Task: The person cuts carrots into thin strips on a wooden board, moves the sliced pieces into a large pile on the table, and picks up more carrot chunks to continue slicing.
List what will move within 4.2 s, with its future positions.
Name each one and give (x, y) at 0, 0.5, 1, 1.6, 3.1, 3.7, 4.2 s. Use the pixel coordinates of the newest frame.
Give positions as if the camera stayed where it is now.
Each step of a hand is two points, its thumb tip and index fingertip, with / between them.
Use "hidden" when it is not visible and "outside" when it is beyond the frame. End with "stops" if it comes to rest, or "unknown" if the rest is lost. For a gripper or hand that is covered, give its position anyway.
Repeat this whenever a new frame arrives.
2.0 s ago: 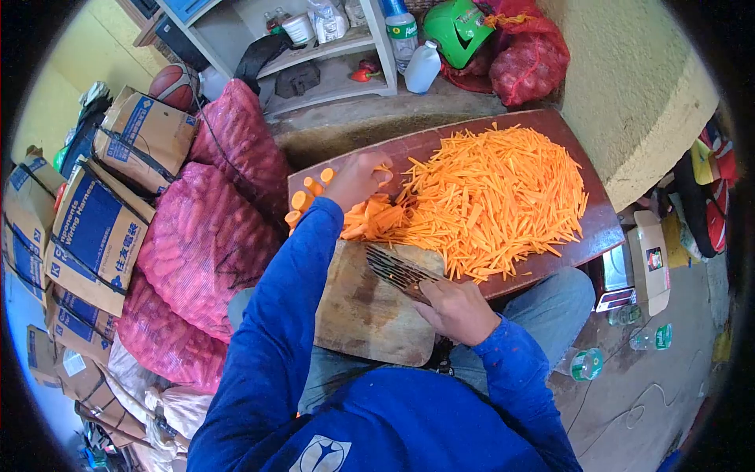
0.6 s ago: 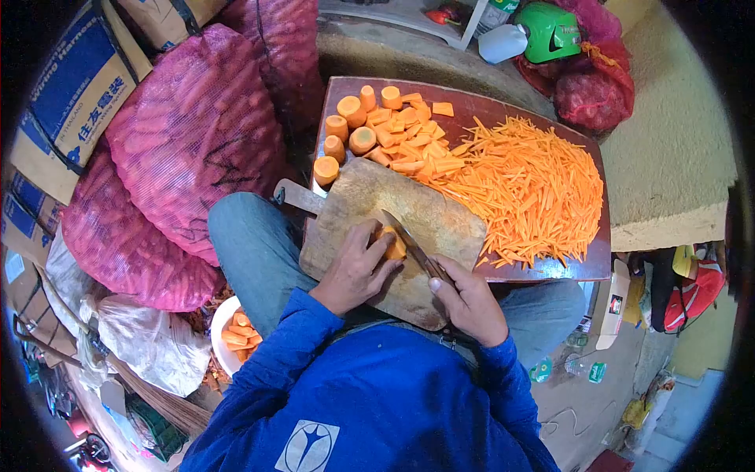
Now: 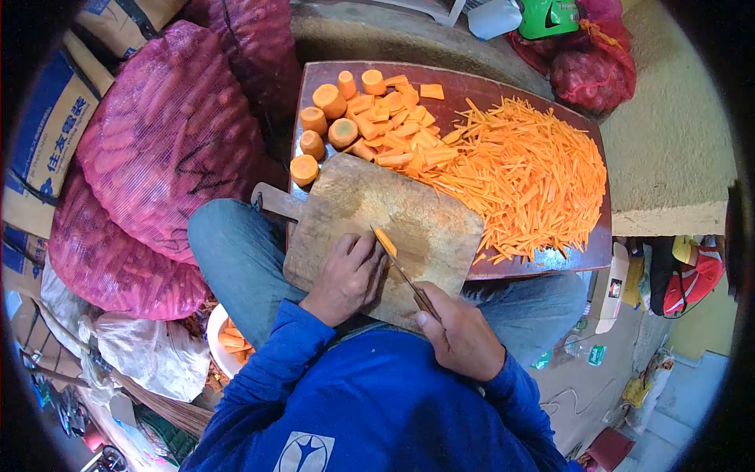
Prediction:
kitchen knife with dark blade: (401, 269) (394, 251) (387, 252) (386, 259) (382, 255) stops
left hand: (381, 266)/(382, 246) (376, 268)/(376, 246) (368, 271)/(375, 247) (364, 270)/(375, 247) (364, 272)/(371, 250) stops
right hand: (419, 317)/(420, 281) (410, 300)/(411, 272) (405, 298)/(408, 274) (401, 302)/(404, 276) (401, 297)/(400, 280) stops

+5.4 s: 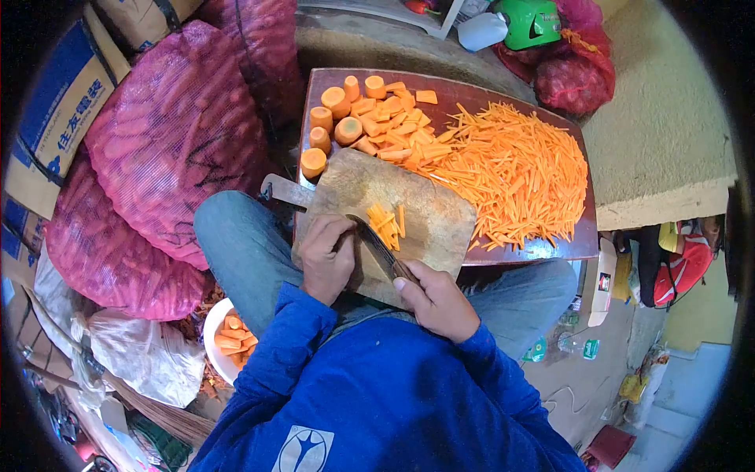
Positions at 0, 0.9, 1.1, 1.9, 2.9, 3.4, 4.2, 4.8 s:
kitchen knife with dark blade: (377, 248) (493, 189) (507, 220) (443, 257) (459, 243) (417, 249) (402, 239) (394, 237)
flat rectangular carrot slice: (426, 97) (426, 97) (426, 97) (430, 98) (395, 219) (395, 233) stops
left hand: (351, 236)/(353, 225) (422, 206)/(419, 181) (500, 198)/(510, 163) (431, 109)/(437, 92) (388, 222)/(390, 208) (381, 255)/(397, 234) (381, 259)/(394, 235) (378, 257)/(386, 236)
right hand: (399, 281)/(394, 271) (501, 234)/(511, 215) (497, 251)/(511, 240) (441, 299)/(451, 276) (469, 287)/(473, 262) (430, 290)/(431, 258) (419, 283)/(422, 255) (411, 276)/(412, 251)

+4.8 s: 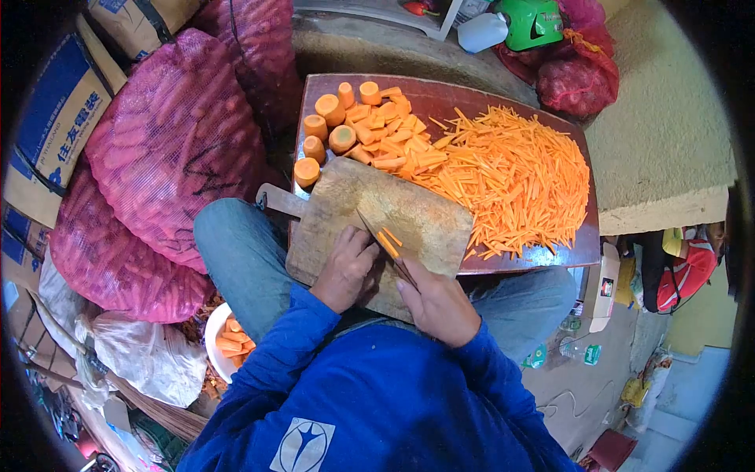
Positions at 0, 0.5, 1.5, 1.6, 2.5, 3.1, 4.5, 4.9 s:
kitchen knife with dark blade: (386, 248) (386, 254) (390, 249) (382, 262) (451, 232) (450, 233) (422, 240) (412, 262)
stack of carrot slices: hidden hidden hidden hidden hidden (399, 116) (389, 235) (380, 243)
left hand: (371, 267)/(379, 246) (369, 265)/(375, 249) (369, 250)/(369, 244) (359, 242)/(358, 241) (388, 122)/(393, 106) (391, 118)/(402, 110) (381, 251)/(383, 217) (376, 270)/(383, 243)
right hand: (402, 288)/(404, 262) (400, 290)/(403, 269) (411, 289)/(408, 266) (403, 299)/(400, 277) (456, 269)/(458, 254) (453, 275)/(459, 256) (440, 277)/(437, 266) (432, 300)/(429, 282)

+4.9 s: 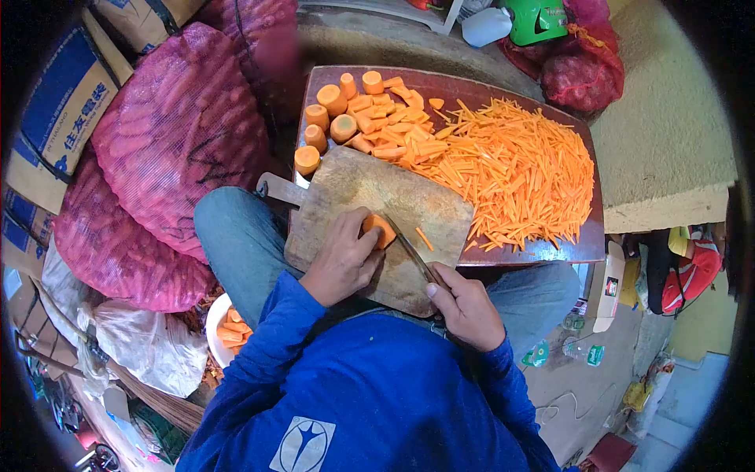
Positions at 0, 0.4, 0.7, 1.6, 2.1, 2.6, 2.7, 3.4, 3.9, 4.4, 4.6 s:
kitchen knife with dark blade: (409, 249) (395, 251) (382, 229) (379, 234) (376, 234) (377, 234) (375, 236) (374, 236) (371, 237) (369, 229) (365, 229)
left hand: (374, 258)/(382, 230) (378, 257)/(382, 231) (374, 258)/(379, 234) (361, 254)/(370, 232) (362, 257)/(372, 233) (360, 258)/(368, 231) (360, 257)/(367, 232) (358, 255)/(363, 232) stops
right hand: (429, 289)/(427, 271) (415, 294)/(417, 271) (398, 272)/(403, 250) (392, 274)/(397, 252) (390, 272)/(393, 252) (395, 275)/(396, 253) (394, 277)/(396, 255) (392, 275)/(395, 257) (385, 274)/(391, 256) (385, 267)/(385, 249) (383, 264)/(385, 247)

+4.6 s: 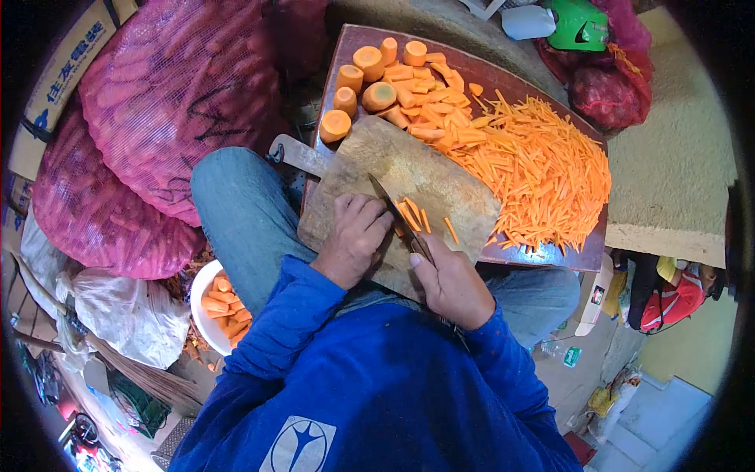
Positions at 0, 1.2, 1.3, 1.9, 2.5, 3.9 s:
kitchen knife with dark blade: (398, 215) (402, 223) (401, 222) (396, 225) (491, 203) (546, 181)
stack of carrot slices: (405, 218) (407, 222) (405, 222) (409, 219) (492, 186) hidden
left hand: (382, 237)/(391, 215) (383, 235)/(391, 216) (383, 234)/(391, 215) (380, 236)/(387, 217) (380, 218)/(383, 212) (487, 168)/(486, 164)
right hand: (415, 257)/(416, 237) (420, 267)/(419, 244) (419, 268)/(419, 244) (416, 266)/(418, 245) (502, 243)/(502, 230) (548, 218)/(536, 228)

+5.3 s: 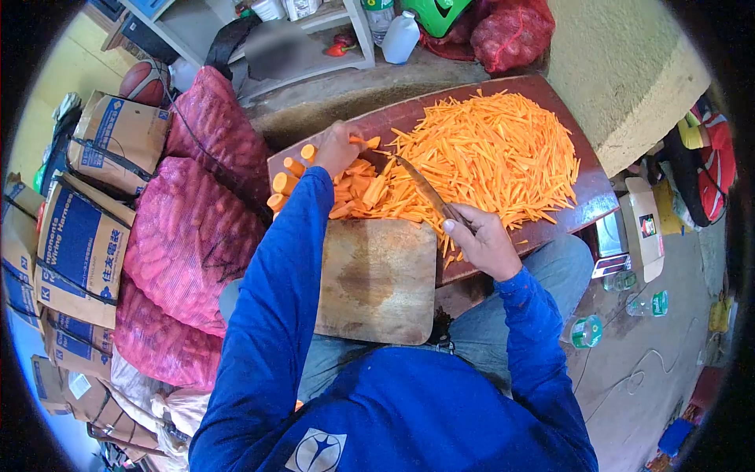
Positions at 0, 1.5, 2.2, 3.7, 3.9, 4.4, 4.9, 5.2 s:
kitchen knife with dark blade: (425, 189) (367, 297) (369, 289) (353, 293) (354, 291) (345, 290) stops
stack of carrot slices: (357, 140) (352, 287) stops
left hand: (362, 147)/(359, 140) (341, 304)/(344, 283) (344, 297)/(343, 282) (343, 305)/(342, 285) stops
right hand: (445, 224)/(442, 214) (389, 326)/(388, 314) (393, 321)/(391, 307) (372, 323)/(375, 308) (374, 319)/(377, 305) (363, 318)/(371, 307) stops

